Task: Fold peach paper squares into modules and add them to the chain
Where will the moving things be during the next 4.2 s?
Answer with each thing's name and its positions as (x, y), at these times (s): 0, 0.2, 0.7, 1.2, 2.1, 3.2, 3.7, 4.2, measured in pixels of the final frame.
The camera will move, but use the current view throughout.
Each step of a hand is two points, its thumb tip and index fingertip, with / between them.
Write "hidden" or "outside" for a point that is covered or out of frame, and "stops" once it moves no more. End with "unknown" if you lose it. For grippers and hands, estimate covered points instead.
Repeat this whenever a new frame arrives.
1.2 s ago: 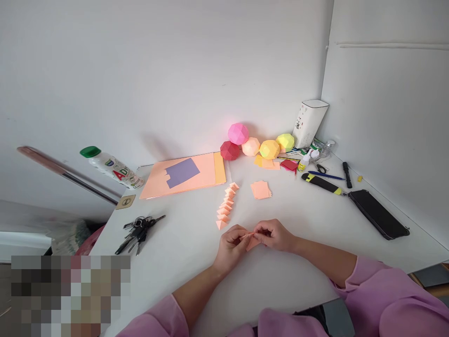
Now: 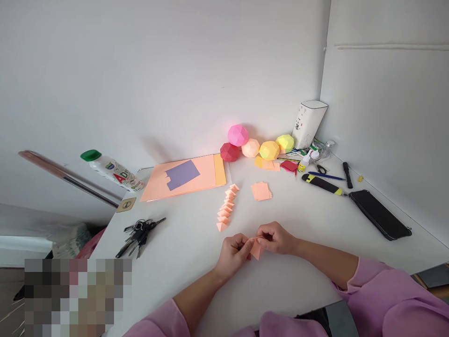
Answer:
folded peach paper module: (255, 248) (256, 247) (257, 246) (255, 239) (255, 238) stops
left hand: (253, 239)/(248, 253) (251, 238)/(243, 257) (254, 239)/(249, 247) (249, 235)/(245, 243) (251, 238)/(253, 228) stops
right hand: (260, 241)/(264, 244) (260, 241)/(264, 244) (258, 240)/(261, 243) (257, 236)/(262, 239) (258, 232)/(251, 224) (257, 233)/(253, 233) stops

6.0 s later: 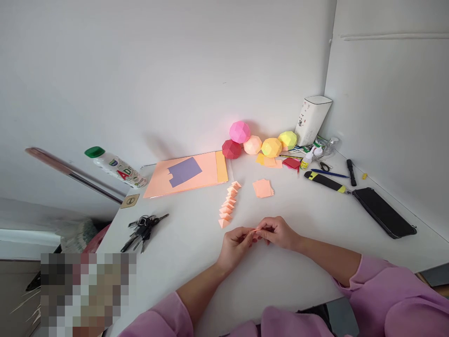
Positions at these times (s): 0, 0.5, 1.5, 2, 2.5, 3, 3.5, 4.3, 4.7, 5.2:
left hand: (254, 232)/(259, 236) (255, 232)/(259, 235) (254, 232)/(261, 235) (255, 234)/(255, 241) (254, 232)/(253, 240) (251, 232)/(245, 253) (249, 232)/(251, 233) (248, 234)/(247, 241) stops

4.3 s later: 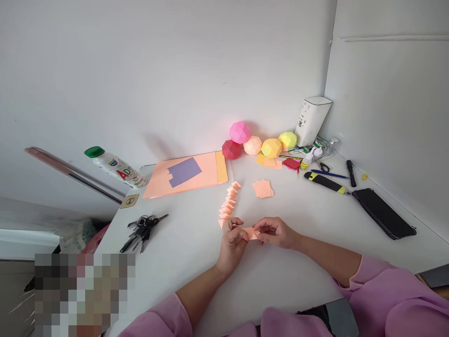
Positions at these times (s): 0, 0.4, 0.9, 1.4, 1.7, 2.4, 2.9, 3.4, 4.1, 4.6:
left hand: (248, 234)/(247, 242) (249, 234)/(246, 243) (249, 235)/(248, 244) (251, 234)/(248, 239) (253, 234)/(248, 235) (252, 231)/(252, 243) (248, 228)/(259, 239) (252, 230)/(261, 236) (256, 237)/(262, 249) (257, 240)/(260, 240)
right hand: (259, 236)/(255, 233) (259, 238)/(254, 233) (259, 230)/(256, 234) (260, 234)/(256, 235) (258, 240)/(255, 236) (260, 228)/(260, 232) (259, 238)/(250, 237) (259, 238)/(252, 242) (255, 234)/(259, 236) (256, 231)/(261, 233)

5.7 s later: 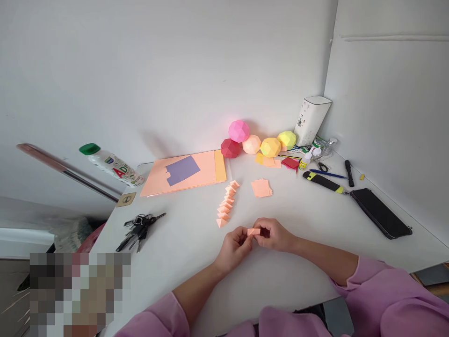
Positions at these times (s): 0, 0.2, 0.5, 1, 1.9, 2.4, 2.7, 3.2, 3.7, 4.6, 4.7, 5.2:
left hand: (253, 235)/(250, 242) (255, 236)/(250, 243) (253, 235)/(247, 242) (252, 236)/(244, 243) (248, 228)/(252, 230) (250, 231)/(256, 226) (253, 235)/(256, 224) (252, 238)/(255, 224) (252, 237)/(255, 227) (252, 231)/(253, 235) (251, 229)/(251, 235) (249, 227)/(247, 234)
right hand: (257, 238)/(259, 238) (260, 239)/(262, 239) (259, 237)/(260, 237) (259, 237)/(263, 238) (258, 237)/(257, 237) (256, 233)/(256, 233) (256, 232)/(260, 228) (257, 239)/(259, 238) (260, 237)/(261, 238) (256, 229)/(260, 237) (255, 232)/(261, 240) (260, 241)/(252, 235)

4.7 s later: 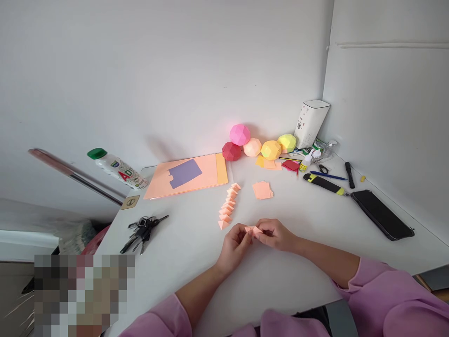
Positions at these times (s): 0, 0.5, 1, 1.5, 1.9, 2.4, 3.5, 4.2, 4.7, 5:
left hand: (252, 231)/(252, 237) (250, 229)/(248, 235) (248, 228)/(249, 237) (252, 232)/(254, 237) (253, 235)/(257, 238) (253, 235)/(252, 241) (255, 235)/(250, 244) (252, 233)/(249, 243) (247, 227)/(247, 232) (251, 234)/(252, 247)
right hand: (256, 234)/(262, 242) (261, 243)/(254, 237) (259, 237)/(249, 236) (258, 237)/(254, 240) (258, 234)/(256, 236) (256, 234)/(258, 229) (261, 235)/(263, 236) (261, 231)/(254, 230) (259, 227)/(258, 234) (259, 225)/(260, 228)

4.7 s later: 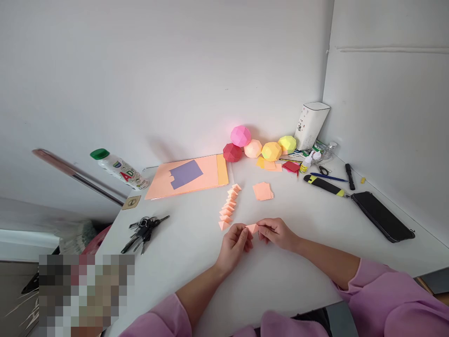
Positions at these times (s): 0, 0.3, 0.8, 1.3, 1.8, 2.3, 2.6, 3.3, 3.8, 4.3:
folded peach paper module: (253, 228) (252, 226) (243, 232) (219, 232) (220, 229) stops
left hand: (247, 228)/(247, 232) (252, 235)/(252, 248) (279, 293)/(287, 266) (280, 295)/(288, 265) (279, 294)/(287, 264) (279, 295)/(284, 267) stops
right hand: (259, 228)/(258, 235) (259, 226)/(260, 229) (251, 228)/(251, 232) (225, 230)/(225, 237) (225, 227)/(229, 237) (245, 202)/(239, 187) (244, 206)/(237, 187) (244, 209)/(233, 195) (244, 213)/(231, 202) (244, 221)/(227, 211)

